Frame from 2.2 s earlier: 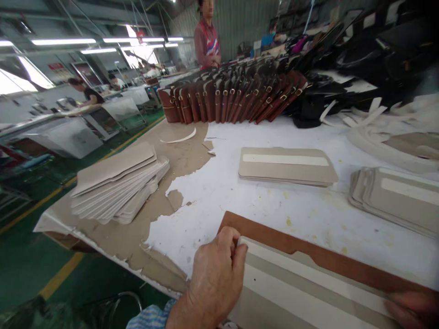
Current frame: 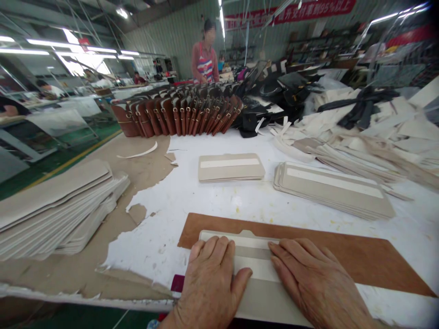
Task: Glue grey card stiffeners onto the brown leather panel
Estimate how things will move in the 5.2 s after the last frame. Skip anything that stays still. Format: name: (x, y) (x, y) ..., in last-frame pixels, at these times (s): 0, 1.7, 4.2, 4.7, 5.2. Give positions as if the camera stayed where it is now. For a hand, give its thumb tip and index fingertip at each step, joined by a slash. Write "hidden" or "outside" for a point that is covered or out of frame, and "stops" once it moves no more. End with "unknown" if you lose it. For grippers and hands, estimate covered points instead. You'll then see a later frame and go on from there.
grey card stiffener with white band: (254, 276) (311, 183) (325, 189) stops
grey card stiffener with white band: (230, 165) (231, 163) hidden (263, 281) (256, 278)
narrow white strip: (248, 242) (314, 170) (325, 175) stops
left hand: (247, 267)/(236, 246) (219, 179)/(212, 166) unknown
right hand: (277, 259)/(269, 249) (315, 185)/(306, 180) outside unknown

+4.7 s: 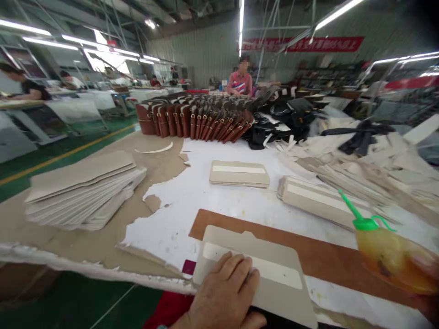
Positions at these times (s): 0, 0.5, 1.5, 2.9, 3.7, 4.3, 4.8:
grey card stiffener with white band: (264, 272) (261, 269) (256, 266) (256, 263) (257, 264) (259, 268) (261, 273)
yellow glue bottle with green nozzle: hidden hidden (237, 225) (229, 215) (229, 214) (247, 216) (269, 219)

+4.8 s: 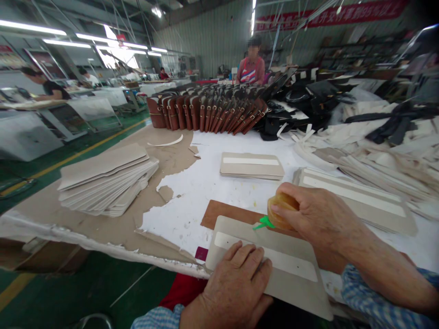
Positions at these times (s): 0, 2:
yellow glue bottle with green nozzle: (283, 211) (376, 241)
right hand: (275, 206)/(286, 209) (359, 225)/(368, 235)

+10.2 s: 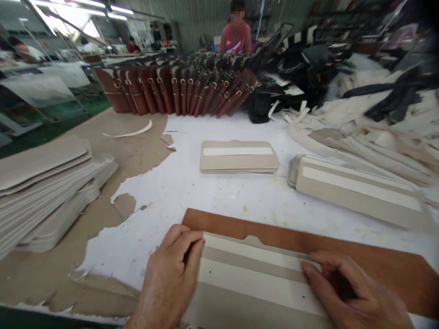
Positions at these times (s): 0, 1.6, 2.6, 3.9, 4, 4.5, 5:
grey card stiffener with white band: (254, 283) (265, 298) (260, 286) (348, 180) (347, 184) (357, 191) (357, 191)
narrow white strip: (254, 253) (264, 255) (258, 250) (353, 165) (353, 169) (359, 175) (359, 175)
left hand: (197, 239)/(204, 240) (214, 270)/(218, 248) (223, 273)/(209, 248) (317, 170)/(290, 145) (279, 184)/(266, 158) (207, 172)/(201, 164) (203, 162)/(199, 161)

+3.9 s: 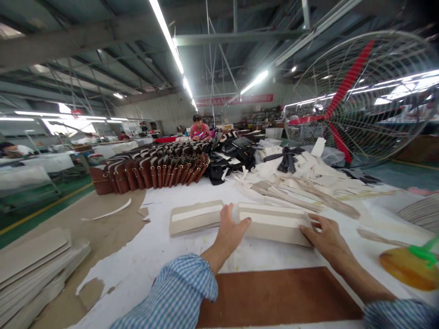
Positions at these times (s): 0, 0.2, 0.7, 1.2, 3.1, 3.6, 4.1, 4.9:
grey card stiffener with white band: (273, 222) (276, 224) (280, 229) stops
grey card stiffener with white band: (196, 216) (196, 216) (200, 217) (196, 218) hidden outside stops
yellow glue bottle with green nozzle: (412, 268) (412, 268) hidden hidden hidden hidden (254, 278) (220, 274)
left hand: (248, 219)/(234, 204) (230, 235)/(221, 216) (181, 237)/(176, 230) (176, 229)/(173, 229) unknown
right hand: (303, 223)/(307, 216) (301, 234)/(301, 226) (225, 225)/(226, 219) (221, 212)/(226, 214) unknown

